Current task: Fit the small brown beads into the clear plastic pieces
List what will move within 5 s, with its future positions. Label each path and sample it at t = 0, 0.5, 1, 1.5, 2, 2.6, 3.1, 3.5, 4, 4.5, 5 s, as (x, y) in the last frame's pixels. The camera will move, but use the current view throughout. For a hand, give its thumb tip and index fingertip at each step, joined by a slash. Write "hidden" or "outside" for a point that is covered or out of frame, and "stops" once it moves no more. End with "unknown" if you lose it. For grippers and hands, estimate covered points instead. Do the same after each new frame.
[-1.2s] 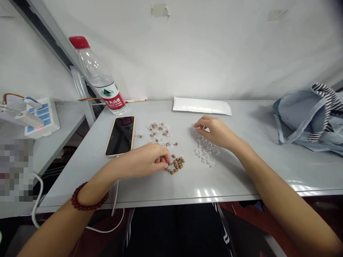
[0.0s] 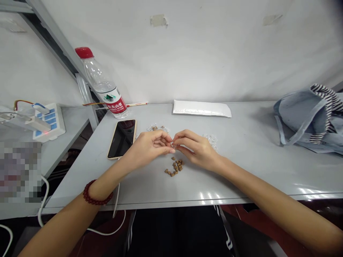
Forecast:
small brown bead: (172, 145) (173, 147) (165, 139) hidden hidden hidden hidden hidden hidden hidden hidden
clear plastic piece: (174, 145) (174, 146) (166, 139) hidden hidden hidden hidden hidden hidden hidden hidden
small brown bead: hidden hidden hidden (167, 172) (169, 170) (176, 140) (177, 140) (174, 144) hidden hidden hidden
clear plastic piece: hidden hidden hidden hidden (198, 137) (178, 141) (178, 141) (175, 144) (170, 140) hidden hidden
left hand: (176, 151)/(172, 145) (175, 150)/(173, 144) (164, 143)/(166, 140) (167, 174)/(168, 169) (169, 169)/(167, 173) (176, 140)/(178, 139) (175, 141)/(179, 139) (181, 150)/(181, 140) (172, 143)/(174, 136) (140, 123)/(128, 111) (145, 124)/(133, 108)
right hand: (179, 146)/(173, 149) (185, 138)/(180, 143) (207, 130)/(202, 132) (207, 136)/(203, 136) (202, 137)/(202, 138) (182, 144)/(179, 137) (182, 143)/(180, 136) (177, 143)/(178, 139) (183, 141)/(177, 139) (190, 130)/(186, 131) (194, 126)/(191, 129)

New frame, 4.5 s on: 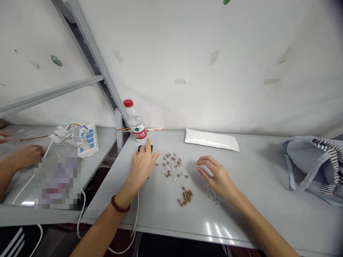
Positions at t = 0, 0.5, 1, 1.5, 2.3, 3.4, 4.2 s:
left hand: (158, 152)/(150, 141) (162, 153)/(154, 140) (186, 175)/(186, 178) (149, 161)/(145, 141) (182, 191)/(184, 190) (180, 174)/(181, 173) (186, 172)/(188, 173)
right hand: (200, 167)/(196, 167) (203, 162)/(200, 163) (208, 161)/(207, 163) (209, 161)/(207, 163) (213, 168)/(212, 169) (197, 173)/(191, 169) (199, 175)/(195, 174)

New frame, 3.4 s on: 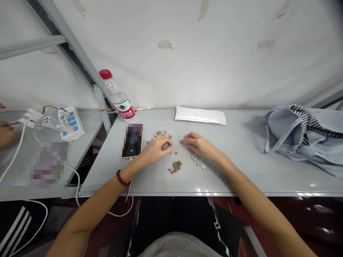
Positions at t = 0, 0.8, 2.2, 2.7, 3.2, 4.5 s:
small brown bead: (171, 146) (176, 145) (180, 147) (178, 148) (179, 156) (170, 144)
clear plastic piece: hidden (185, 146) (182, 145) (181, 147) (180, 155) (171, 145)
left hand: (170, 147)/(172, 147) (176, 146)/(177, 146) (179, 149)/(181, 148) (177, 150)/(179, 150) (179, 159)/(178, 158) (170, 145)/(171, 147)
right hand: (187, 146)/(181, 143) (188, 148)/(185, 147) (183, 144)/(180, 141) (183, 147)/(185, 143) (181, 153)/(187, 150) (188, 143)/(188, 140)

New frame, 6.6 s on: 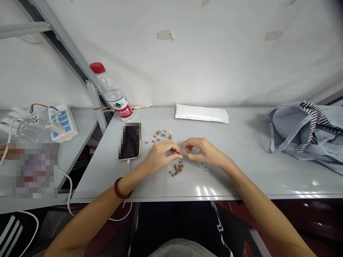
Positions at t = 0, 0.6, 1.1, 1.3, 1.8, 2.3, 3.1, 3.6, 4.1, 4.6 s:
small brown bead: hidden hidden hidden hidden hidden hidden (182, 164) (181, 150) (183, 153) (183, 156)
clear plastic piece: hidden hidden hidden hidden hidden hidden (191, 154) (183, 148) (183, 151) (184, 155)
left hand: (182, 156)/(180, 155) (183, 159)/(179, 156) (184, 159)/(179, 157) (185, 159)/(179, 157) (185, 161)/(185, 152) (181, 157)/(180, 149) (182, 163)/(182, 164) (179, 152)/(181, 153) (182, 153)/(182, 155) (182, 156)/(182, 157)
right hand: (186, 154)/(183, 152) (184, 155)/(179, 152) (184, 152)/(182, 149) (184, 153)/(182, 150) (183, 154)/(182, 149) (184, 155)/(181, 148) (195, 157)/(191, 157) (185, 149)/(183, 146) (184, 150)/(185, 148) (184, 156)/(183, 155)

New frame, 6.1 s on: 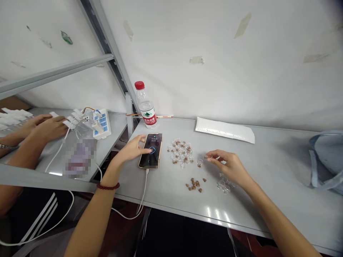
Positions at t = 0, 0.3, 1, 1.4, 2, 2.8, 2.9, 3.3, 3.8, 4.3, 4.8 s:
left hand: (150, 149)/(147, 137) (149, 149)/(146, 136) (151, 147)/(148, 138) (151, 145)/(146, 136) (152, 152)/(146, 136) (152, 160)/(137, 165) (154, 160)/(135, 170) (152, 158)/(140, 186) (151, 159)/(137, 169) (151, 160)/(138, 169) (153, 159)/(141, 178)

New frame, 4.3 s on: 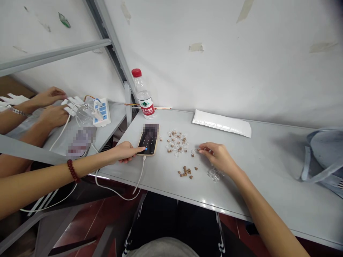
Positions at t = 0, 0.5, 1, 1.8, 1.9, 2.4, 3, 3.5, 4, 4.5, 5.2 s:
clear plastic piece: (198, 149) (198, 149) (200, 148) (199, 147) (200, 148) (197, 148) (196, 147) (190, 146) hidden hidden hidden
small brown bead: hidden hidden hidden hidden hidden hidden hidden hidden hidden (195, 164) (197, 147)
clear plastic piece: hidden hidden hidden hidden hidden hidden hidden hidden hidden (211, 150) (200, 147)
left hand: (147, 148)/(134, 156) (149, 147)/(136, 163) (147, 146)/(140, 169) (159, 144)/(148, 154) (170, 146)/(168, 151) (195, 153)/(195, 146) (197, 153)/(192, 149) (190, 149)/(191, 146) (196, 168)/(198, 171) (195, 163)/(195, 166) (197, 150)/(197, 148)
right hand: (201, 150)/(197, 150) (202, 149)/(198, 150) (204, 149)/(199, 149) (202, 147)/(199, 148) (202, 148)/(199, 148) (202, 150)/(197, 148) (197, 146)/(195, 144) (208, 152)/(206, 147) (219, 156)/(216, 154) (213, 152)/(211, 152) (202, 147)/(200, 144)

